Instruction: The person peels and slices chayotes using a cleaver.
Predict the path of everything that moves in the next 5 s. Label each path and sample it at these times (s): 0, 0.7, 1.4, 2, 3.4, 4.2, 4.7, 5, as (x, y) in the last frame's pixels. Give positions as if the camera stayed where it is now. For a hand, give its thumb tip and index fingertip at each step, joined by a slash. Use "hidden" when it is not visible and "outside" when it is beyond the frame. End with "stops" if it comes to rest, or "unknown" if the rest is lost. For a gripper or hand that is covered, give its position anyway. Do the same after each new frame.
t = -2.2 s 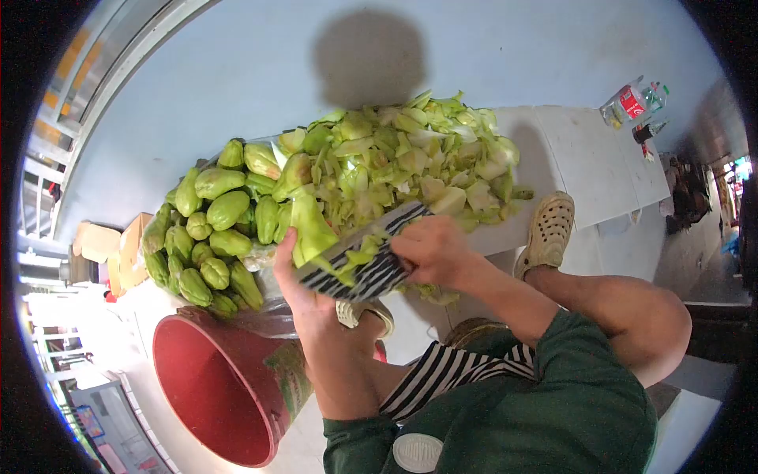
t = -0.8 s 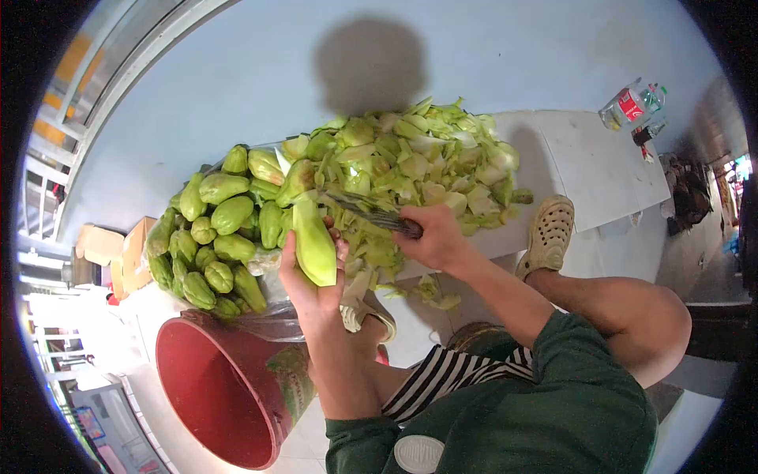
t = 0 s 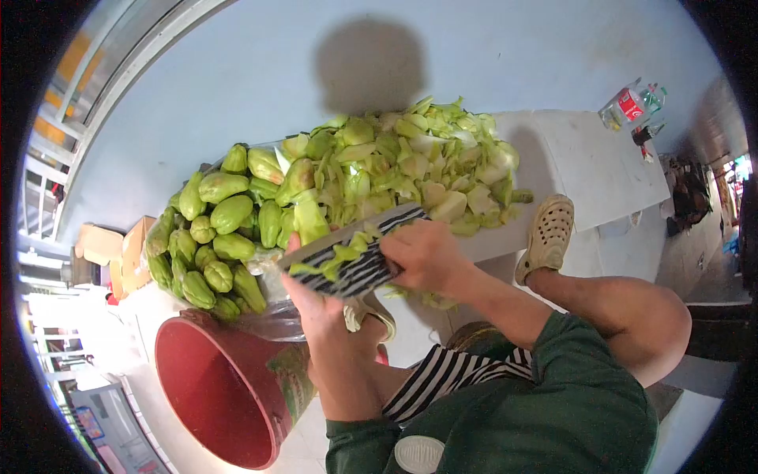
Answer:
black-striped cleaver: (353, 254) (388, 193) (353, 276) (380, 291) (300, 358) (319, 330) (348, 288) (348, 281)
peeled chayote: (310, 225) (310, 246) (299, 255) (285, 239) (288, 294) (291, 301) (306, 275) (315, 279)
left hand: (291, 239)/(311, 224) (288, 237)/(302, 207) (268, 245)/(276, 232) (262, 258)/(274, 228) (262, 288)/(277, 282) (252, 294)/(264, 282) (272, 275)/(283, 263) (290, 280)/(309, 261)
right hand: (389, 267)/(395, 252) (402, 221)/(413, 225) (368, 304)/(376, 295) (389, 319)/(404, 315) (337, 380)/(352, 374) (348, 351)/(365, 346) (372, 312)/(385, 306) (372, 305)/(383, 299)

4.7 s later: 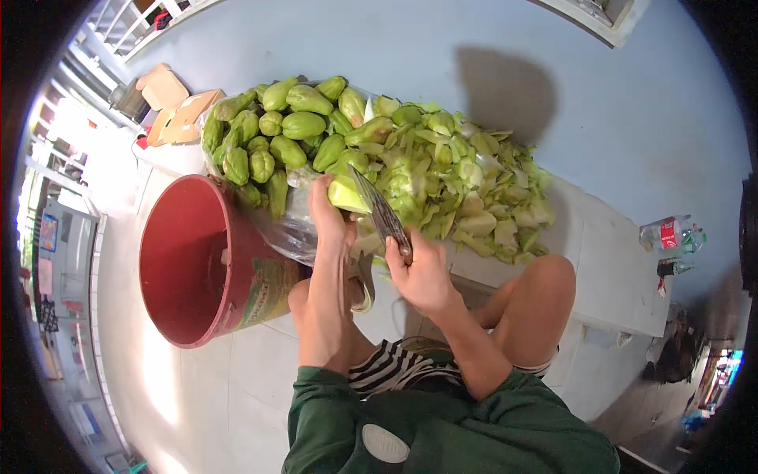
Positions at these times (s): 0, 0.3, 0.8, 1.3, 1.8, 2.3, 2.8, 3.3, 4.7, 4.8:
black-striped cleaver: (381, 213) (385, 208) (414, 211) (423, 207) (436, 197) (456, 193) (459, 199) (455, 203) (458, 209) (455, 211)
peeled chayote: (348, 194) (355, 199) (371, 198) (385, 195) (406, 188) (422, 192) (432, 194) (433, 189) (430, 195) (432, 196)
left hand: (322, 177)/(336, 175) (336, 187)/(360, 182) (341, 178)/(352, 177) (351, 172)/(363, 173) (363, 167)/(376, 171) (410, 183)/(422, 181) (412, 183)/(422, 177) (418, 177)/(431, 173) (404, 176)/(436, 172) (407, 175)/(438, 174)
right hand: (388, 242)/(400, 246) (392, 236)/(401, 239) (421, 239)/(427, 241) (428, 236)/(433, 240) (439, 222)/(440, 228) (454, 215)/(462, 226) (457, 215)/(465, 234) (450, 222)/(459, 242) stops

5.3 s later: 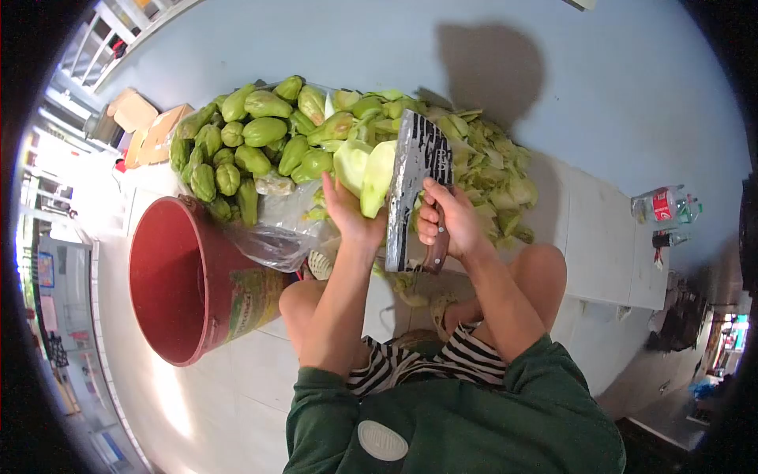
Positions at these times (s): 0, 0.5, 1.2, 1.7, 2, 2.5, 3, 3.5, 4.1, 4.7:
black-striped cleaver: (419, 178) (431, 165) (443, 127) (420, 147) (409, 186) (400, 185) (401, 174) (398, 167) (402, 166) (409, 162)
peeled chayote: (352, 167) (333, 128) (385, 175) (354, 173) (342, 167) (343, 168) (359, 176) (368, 176) (365, 164) (375, 158)
peeled chayote half: (378, 178) (357, 147) (364, 247) (371, 322) stops
left hand: (324, 173)/(355, 152) (338, 132)/(331, 116) (383, 179)/(387, 159) (321, 163)/(353, 149) (302, 148)/(347, 136) (308, 146)/(353, 136) (322, 152)/(363, 135) (336, 153)/(375, 141) (359, 156)/(367, 150) (374, 161)/(358, 128)
right hand: (425, 179)/(427, 202) (436, 164)/(440, 183) (418, 160)/(436, 166) (417, 164)/(423, 182) (432, 189)/(431, 202) (422, 191)/(427, 207) (416, 182)/(418, 198) (410, 177)/(412, 192) (395, 194)/(408, 183) (400, 190)/(409, 190)

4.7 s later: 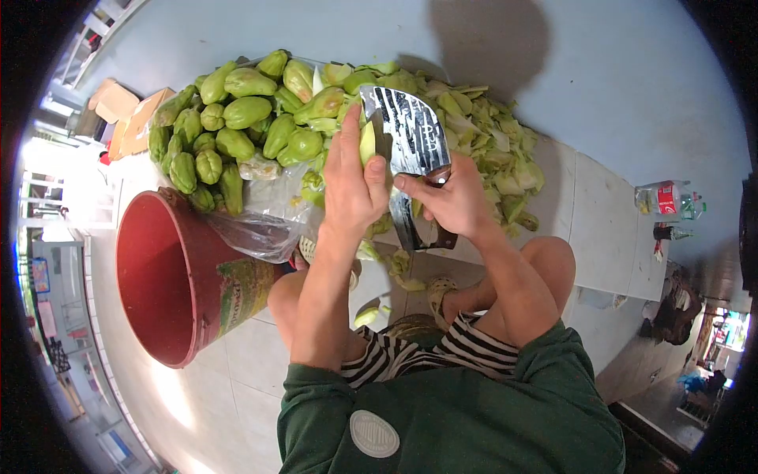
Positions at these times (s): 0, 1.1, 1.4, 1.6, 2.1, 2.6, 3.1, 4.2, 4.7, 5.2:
black-striped cleaver: (410, 148) (340, 184) (342, 161) (378, 151) (424, 140) (399, 169) (401, 170) (400, 151) (401, 145) (404, 143)
peeled chayote: (370, 145) (321, 147) (349, 149) (334, 146) (325, 146) (323, 150) (323, 154) (354, 161) (363, 158) (356, 138)
left hand: (369, 149)/(349, 108) (281, 157)/(293, 119) (296, 151)/(319, 118) (312, 139)/(327, 113) (277, 128)/(327, 97) (273, 132)/(321, 109) (269, 138)/(316, 110) (313, 131)/(360, 117) (336, 128)/(371, 124) (357, 128)/(367, 120)
right hand: (399, 181)/(410, 180) (382, 221)/(387, 208) (386, 200)/(391, 186) (403, 180)/(406, 162) (435, 157)/(442, 166) (411, 178)/(423, 192) (417, 184)/(426, 193) (403, 171)/(415, 193) (386, 179)/(399, 185) (391, 175)/(399, 175)

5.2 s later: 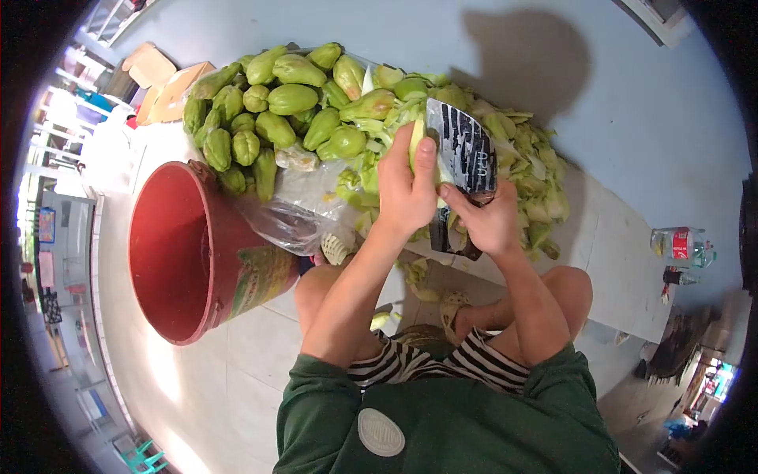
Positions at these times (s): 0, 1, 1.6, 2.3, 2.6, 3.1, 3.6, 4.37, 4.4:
black-striped cleaver: (461, 160) (540, 113) (393, 183) (400, 172) (426, 160) (455, 148) (437, 173) (468, 140) (467, 142)
peeled chayote: (420, 148) (363, 138) (360, 137) (387, 151) (379, 134) (403, 148) (412, 130) (405, 150) (405, 149)
left hand: (426, 138)/(431, 132) (322, 115)/(367, 94) (323, 135)/(350, 106) (356, 147)/(382, 121) (367, 136)/(392, 121) (361, 123)/(403, 112) (408, 155)/(405, 132) stops
right hand: (444, 188)/(451, 189) (520, 135)/(539, 137) (421, 220)/(431, 213) (424, 213)/(432, 206) (433, 194)/(444, 187) (462, 177)/(471, 170) (474, 202)/(478, 200) (491, 184)/(497, 171) (490, 184)/(497, 170)

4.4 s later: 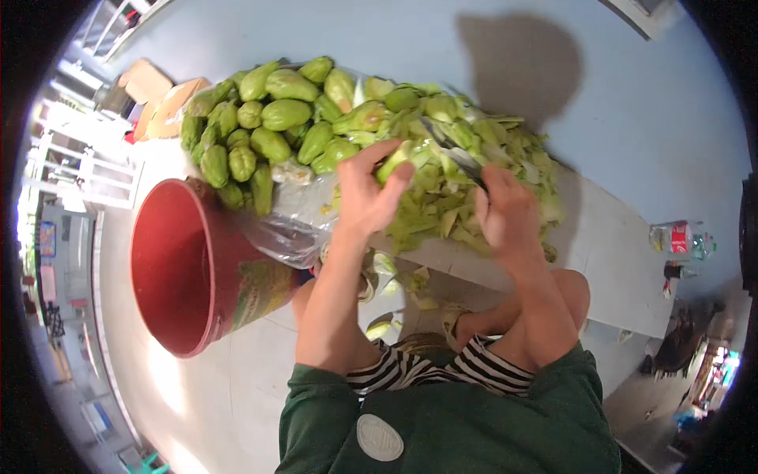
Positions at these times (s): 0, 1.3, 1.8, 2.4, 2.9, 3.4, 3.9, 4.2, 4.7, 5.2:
black-striped cleaver: (455, 152) (466, 160) (461, 169) (487, 202) (537, 231) (497, 231) (462, 224) (479, 186) (528, 200) (503, 255)
peeled chayote: (393, 162) (378, 155) (332, 169) (294, 213) hidden hidden hidden hidden hidden hidden
peeled chayote half: (378, 331) (378, 331) (378, 331) (378, 331) (378, 331) (378, 331) (381, 323) (390, 319) (414, 275) (450, 223)
left hand: (402, 168)/(395, 147) (397, 149)/(382, 129) (294, 148)/(333, 127) (285, 220)/(301, 181) (184, 266)/(191, 270) (365, 293)/(361, 285) (377, 326)/(377, 315) (391, 327)/(385, 319) (417, 268)/(414, 248) (407, 168)/(442, 158)
right hand: (480, 192)/(486, 178) (482, 190)/(486, 171) (480, 206)/(484, 180) (496, 236)/(503, 214) (539, 262)/(548, 246) (506, 266)/(516, 247) (470, 247)/(477, 225) (477, 227)/(489, 205) (534, 214)/(540, 216) (526, 260)/(525, 257)

